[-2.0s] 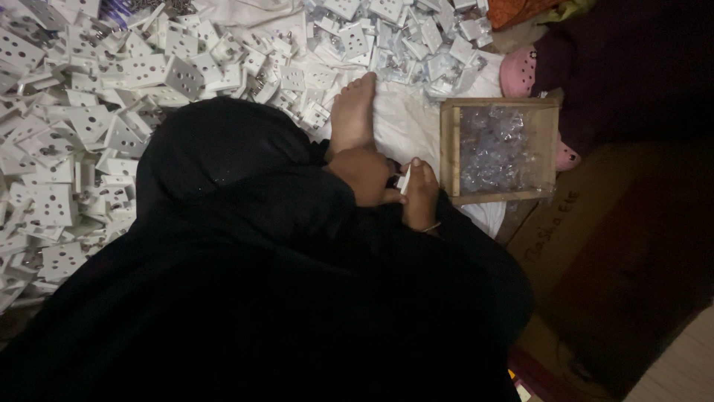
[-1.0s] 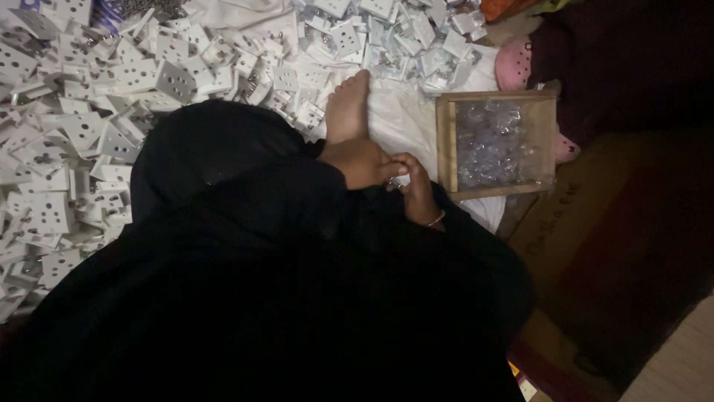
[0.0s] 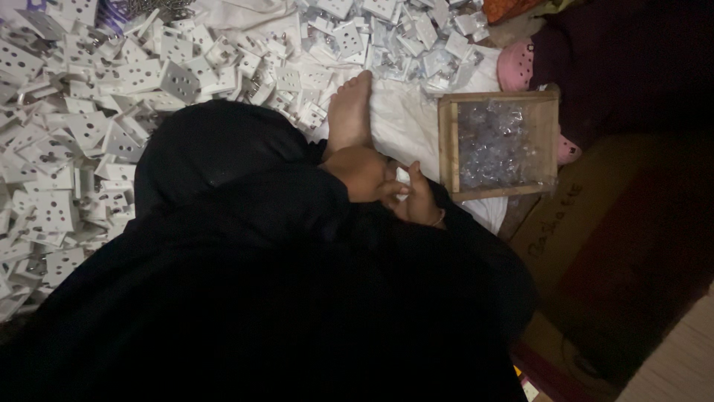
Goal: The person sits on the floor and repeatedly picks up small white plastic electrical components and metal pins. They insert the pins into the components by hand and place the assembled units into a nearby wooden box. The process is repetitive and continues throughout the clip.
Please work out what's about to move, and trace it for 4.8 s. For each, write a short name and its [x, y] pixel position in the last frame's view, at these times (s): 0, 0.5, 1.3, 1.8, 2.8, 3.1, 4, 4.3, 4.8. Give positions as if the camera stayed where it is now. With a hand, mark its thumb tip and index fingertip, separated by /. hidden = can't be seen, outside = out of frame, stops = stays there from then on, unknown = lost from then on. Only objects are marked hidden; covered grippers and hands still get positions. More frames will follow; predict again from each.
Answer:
white plastic socket: [402, 178] [405, 174] [401, 174] [415, 170] [437, 164] [432, 164] [400, 183] [389, 189] [395, 208]
small clear plastic bag: hidden hidden [383, 204] [387, 190] [408, 169] hidden hidden hidden hidden
thin metal pin: hidden hidden hidden hidden hidden hidden [393, 158] [397, 179] hidden
left hand: [403, 191]/[383, 184] [397, 200]/[385, 192] [391, 188]/[405, 174] [390, 152]/[384, 143] outside [430, 169]/[416, 147] [390, 181]/[389, 161] [397, 203]/[392, 187] [389, 190]/[384, 194]
right hand: [420, 162]/[394, 181] [427, 152]/[392, 168] [421, 158]/[384, 158] [417, 156]/[407, 156] [423, 159]/[439, 140] [419, 157]/[432, 146] [419, 176]/[411, 166] [406, 175]/[396, 169] [398, 188]/[386, 188]

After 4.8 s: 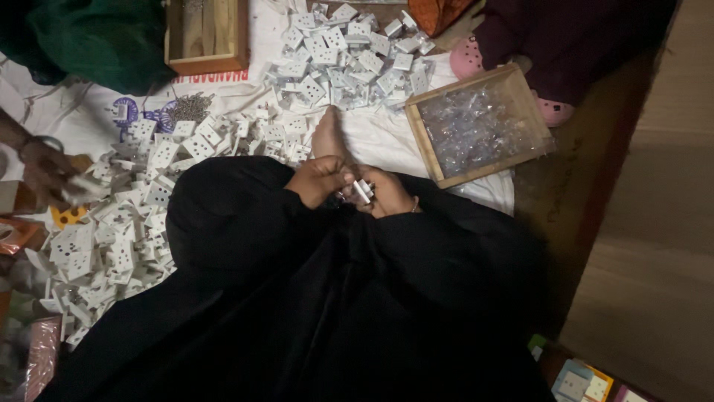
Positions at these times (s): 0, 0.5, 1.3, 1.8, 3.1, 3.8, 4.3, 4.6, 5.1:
white plastic socket: [364, 191] [365, 186] [360, 173] [353, 188] [328, 146] hidden hidden hidden hidden
small clear plastic bag: hidden [345, 206] [347, 199] hidden [342, 202] [353, 207] [358, 194] [424, 145] hidden
left hand: [350, 176]/[349, 181] [359, 185]/[357, 177] [346, 176]/[348, 164] [344, 169]/[347, 163] [320, 150]/[314, 148] [214, 117]/[208, 113] [177, 155]/[170, 154] [258, 120]/[254, 118] [317, 132]/[316, 130]
right hand: [362, 174]/[350, 176] [370, 164]/[359, 169] [349, 176]/[356, 168] [362, 173]/[346, 170] [353, 197]/[341, 181] [358, 209]/[343, 181] [370, 175]/[368, 170] [431, 151]/[422, 137] [454, 123]/[461, 102]

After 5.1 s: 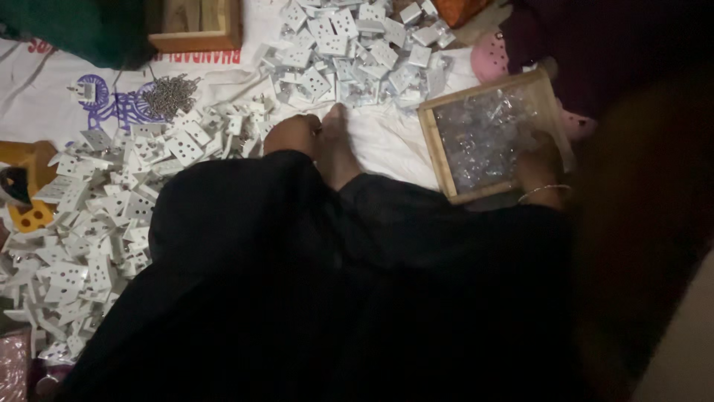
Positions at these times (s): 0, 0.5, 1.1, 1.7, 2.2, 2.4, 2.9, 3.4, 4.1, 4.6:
white plastic socket: hidden hidden hidden hidden hidden hidden [370, 123] [376, 200] [374, 235] [376, 231]
left hand: [319, 135]/[317, 131] [312, 83]/[312, 60] [310, 91]/[307, 89] [298, 107]/[296, 98] [308, 81]/[301, 85] [305, 88]/[308, 83] [361, 126]/[358, 112] [360, 200]/[360, 194] [372, 281]/[341, 233] [379, 271]/[349, 260]
right hand: [477, 136]/[485, 111] [311, 126]/[319, 99] [483, 101]/[505, 80] [523, 131]/[529, 116] [494, 123]/[506, 100] [477, 128]/[485, 103] [428, 144]/[438, 117] [366, 209]/[362, 193] [388, 216]/[371, 213] [392, 212]/[378, 208]

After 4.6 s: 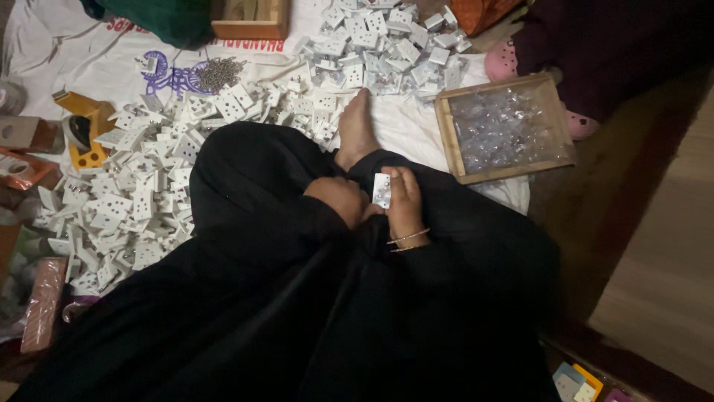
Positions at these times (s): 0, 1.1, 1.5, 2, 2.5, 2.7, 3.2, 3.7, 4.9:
white plastic socket: [382, 190] [387, 185] [389, 196] [389, 195] [382, 191] [381, 185] [379, 188] [380, 182] [398, 178]
left hand: [382, 212]/[356, 207] [389, 201]/[369, 216] [395, 218]/[374, 186] [394, 215]/[369, 209] [380, 183]/[357, 194] [385, 190]/[360, 189] [386, 205]/[362, 200] [380, 196]/[368, 196] [390, 212]/[368, 205]
right hand: [396, 171]/[384, 170] [406, 168]/[387, 171] [408, 166]/[389, 178] [404, 164]/[389, 182] [391, 178]/[375, 177] [393, 166]/[375, 181] [386, 164]/[371, 184] [393, 165]/[370, 188] [421, 152]/[393, 167]

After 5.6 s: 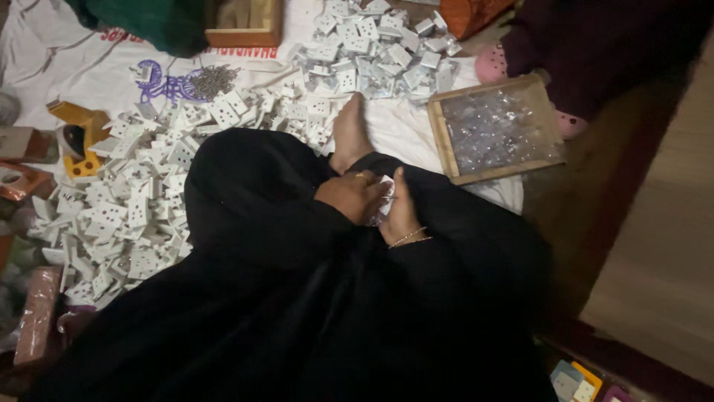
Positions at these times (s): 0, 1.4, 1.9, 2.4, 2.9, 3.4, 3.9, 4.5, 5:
white plastic socket: [385, 194] [389, 187] [382, 174] [378, 172] [378, 175] [380, 172] [386, 171] [402, 178] [399, 172]
small clear plastic bag: [377, 218] [371, 212] [368, 202] [367, 202] [367, 203] [367, 202] [375, 202] [386, 202] [389, 198]
left hand: [382, 200]/[386, 185] [366, 105]/[365, 99] [355, 129]/[350, 127] [357, 133]/[352, 130] [350, 87]/[343, 86] [343, 80]/[338, 75] [375, 112]/[369, 108] [394, 164]/[393, 156] [385, 156]/[384, 156]
right hand: [401, 171]/[369, 178] [382, 177]/[374, 167] [369, 179]/[374, 166] [367, 172]/[367, 166] [368, 177]/[370, 165] [368, 175]/[372, 162] [375, 179]/[382, 162] [389, 178]/[397, 164] [394, 173]/[397, 165]

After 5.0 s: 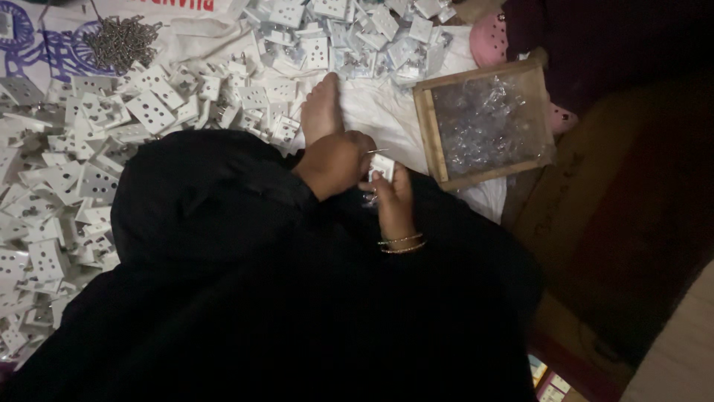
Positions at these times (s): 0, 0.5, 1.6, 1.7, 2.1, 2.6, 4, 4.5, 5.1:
thin metal pin: [376, 151] [386, 149] [370, 131] [370, 131] [371, 134] [366, 139] hidden hidden hidden
left hand: [370, 158]/[368, 156] [378, 159]/[379, 153] [372, 149]/[368, 153] [371, 149]/[368, 154] [372, 150]/[368, 154] [355, 131]/[336, 92] [348, 123]/[337, 73] [338, 103]/[334, 74] [330, 96]/[334, 77]
right hand: [376, 172]/[379, 158] [374, 174]/[378, 162] [376, 172]/[381, 156] [375, 172]/[380, 158] [369, 179]/[377, 163] [382, 173]/[390, 157] [476, 135]/[479, 108] [469, 96]/[469, 83] [448, 90]/[448, 84]

